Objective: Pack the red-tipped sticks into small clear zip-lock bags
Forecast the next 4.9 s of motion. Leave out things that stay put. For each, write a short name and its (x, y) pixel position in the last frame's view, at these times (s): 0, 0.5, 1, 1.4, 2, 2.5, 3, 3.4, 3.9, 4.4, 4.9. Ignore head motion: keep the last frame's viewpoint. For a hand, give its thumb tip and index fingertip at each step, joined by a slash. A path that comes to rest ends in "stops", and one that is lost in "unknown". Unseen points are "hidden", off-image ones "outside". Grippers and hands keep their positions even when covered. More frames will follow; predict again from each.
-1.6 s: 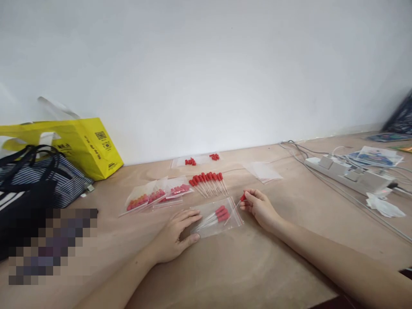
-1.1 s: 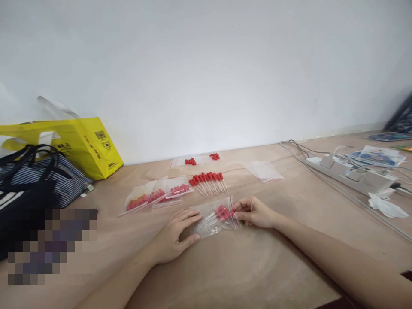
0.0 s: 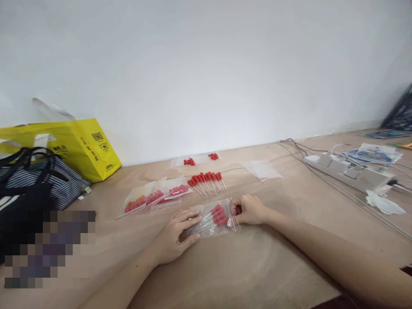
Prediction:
clear zip-lock bag: (213, 218) (213, 219) (213, 218) (213, 216) (212, 217) (211, 218) (211, 218) (209, 218) (209, 218) (207, 214) (204, 216)
red-tipped stick: (222, 183) (222, 183) (229, 177) (244, 194) (237, 204) (226, 210) (216, 214) hidden hidden hidden hidden
left hand: (197, 235)/(204, 219) (194, 237)/(201, 218) (195, 237)/(202, 219) (194, 232)/(202, 217) (195, 233)/(202, 218) (195, 234)/(202, 218) (195, 234)/(201, 218) (197, 234)/(201, 214) (195, 231)/(200, 212) (186, 218)/(195, 207) (199, 242)/(209, 223)
right hand: (230, 223)/(236, 218) (217, 175)/(223, 177) (228, 165)/(227, 168) (248, 181)/(250, 180) (245, 189)/(249, 189) (236, 201)/(241, 202) (226, 223)/(226, 219) (222, 220)/(225, 222) (222, 217)/(225, 221) (237, 215)/(230, 208) (225, 223)/(221, 224)

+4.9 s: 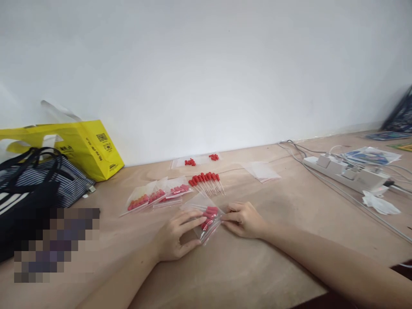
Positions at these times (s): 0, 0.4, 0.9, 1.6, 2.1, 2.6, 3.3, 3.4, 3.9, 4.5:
clear zip-lock bag: (205, 215) (201, 214) (200, 213) (195, 212) (197, 217) (221, 207) (234, 172) stops
clear zip-lock bag: hidden hidden hidden hidden hidden hidden hidden hidden (260, 171) (202, 216)
left hand: (199, 240)/(209, 221) (195, 235)/(203, 238) (194, 230)/(198, 234) (203, 225)/(207, 226) (187, 235)/(188, 239) (194, 227)/(199, 224) (200, 224)/(205, 217) (199, 224)/(205, 218) (199, 224)/(205, 218) (197, 222)/(202, 207)
right hand: (225, 222)/(221, 223) (221, 223)/(218, 218) (220, 218)/(223, 220) (211, 223)/(213, 224) (218, 219)/(215, 221) (232, 200)/(233, 202) (245, 179)/(241, 180) (249, 179)/(244, 176) (262, 173)/(258, 173) (227, 220)/(214, 229)

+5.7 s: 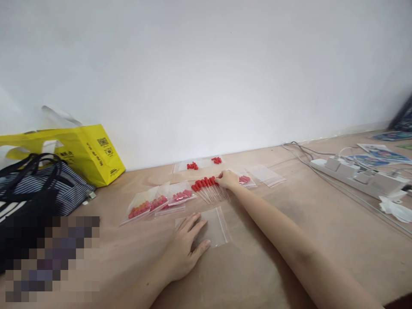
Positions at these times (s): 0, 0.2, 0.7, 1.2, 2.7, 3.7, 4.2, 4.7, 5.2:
clear zip-lock bag: (205, 228) (205, 229) (208, 228) (208, 229) (216, 225) (216, 225) (216, 224) stops
red-tipped stick: (223, 187) (225, 187) (241, 201) (234, 206) hidden (215, 228) (215, 228) (215, 228) hidden
red-tipped stick: hidden hidden (226, 187) (226, 187) (226, 187) (225, 187) (249, 194) (237, 208) (221, 222)
left hand: (206, 241)/(207, 222) (207, 242)/(208, 223) (210, 242)/(211, 222) (211, 241)/(211, 222) (204, 252)/(209, 224) (204, 254)/(209, 228) (203, 252)/(208, 227) (199, 242)/(207, 227) (200, 244)/(208, 226)
right hand: (216, 179)/(218, 180) (217, 179)/(218, 181) (247, 183)/(246, 182) (242, 188)/(242, 189) unknown

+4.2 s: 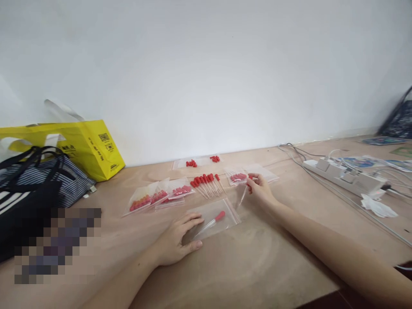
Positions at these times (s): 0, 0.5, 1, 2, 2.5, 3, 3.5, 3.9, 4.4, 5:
red-tipped stick: (245, 191) (233, 204) (218, 216) hidden hidden hidden hidden hidden hidden hidden
red-tipped stick: (220, 183) (220, 183) (220, 183) (228, 175) (241, 196) (220, 218) (212, 225) hidden hidden hidden
red-tipped stick: hidden hidden hidden (214, 183) (214, 183) (214, 183) (214, 183) (214, 183) (215, 183) (240, 203)
left hand: (200, 243)/(205, 221) (197, 234)/(204, 221) (197, 236)/(205, 220) (196, 236)/(206, 223) (197, 235)/(205, 221) (198, 236)/(206, 221) (198, 237)/(205, 221) (198, 238)/(206, 222) (197, 240)/(204, 222) (199, 234)/(205, 219)
right hand: (245, 179)/(247, 175) (242, 191)/(243, 189) (226, 211)/(226, 210) (229, 169)/(228, 166) (245, 188)/(247, 187) (230, 216)/(231, 213) (226, 227)/(230, 220) (218, 181)/(219, 182) (214, 171)/(215, 174) (246, 187)/(247, 188)

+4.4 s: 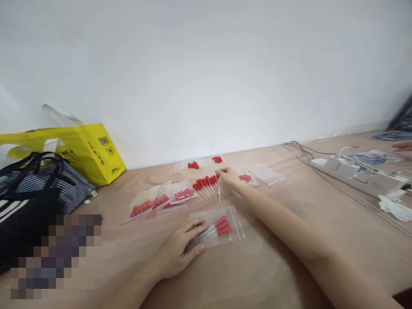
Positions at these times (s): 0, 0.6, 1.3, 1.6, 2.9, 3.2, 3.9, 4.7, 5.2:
red-tipped stick: (218, 185) (246, 207) (227, 222) (219, 229) hidden hidden hidden hidden hidden
red-tipped stick: hidden (218, 185) (218, 185) (218, 185) (218, 185) (217, 184) (239, 187) (240, 212) (226, 222)
left hand: (201, 246)/(209, 226) (204, 239)/(210, 223) (205, 239)/(210, 224) (204, 239)/(210, 224) (200, 238)/(207, 222) (199, 239)/(208, 223) (200, 239)/(208, 222) stops
right hand: (217, 172)/(218, 175) (252, 189)/(253, 190) (235, 223)/(235, 221) (235, 229)/(232, 227) (231, 212)/(233, 215) (211, 176)/(211, 175) (243, 170)/(243, 171) (247, 196)/(249, 201) (234, 215)/(236, 214)

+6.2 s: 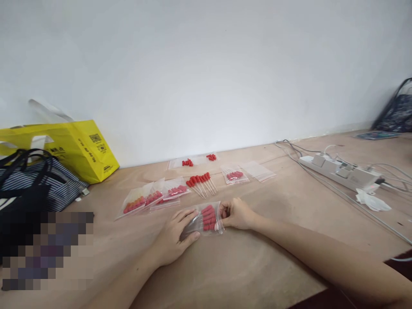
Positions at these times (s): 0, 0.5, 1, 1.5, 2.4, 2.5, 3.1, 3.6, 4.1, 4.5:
clear zip-lock bag: (203, 220) (205, 223) (211, 220) (209, 213) (207, 208) stops
left hand: (197, 232)/(201, 213) (188, 227)/(201, 215) (211, 254)/(214, 236) (202, 232)/(208, 231) (214, 223)/(216, 225) (215, 223)/(216, 225) (208, 224)/(212, 224) (202, 223)/(207, 223) (200, 220)/(204, 221) (210, 222)/(214, 221)
right hand: (217, 228)/(222, 220) (228, 212)/(220, 206) (233, 223)/(237, 226) (231, 220)/(234, 223) (223, 223)/(228, 225) (222, 223)/(225, 225) (223, 220)/(225, 222) (224, 217)/(223, 219) (227, 214)/(225, 216) (222, 218)/(220, 219)

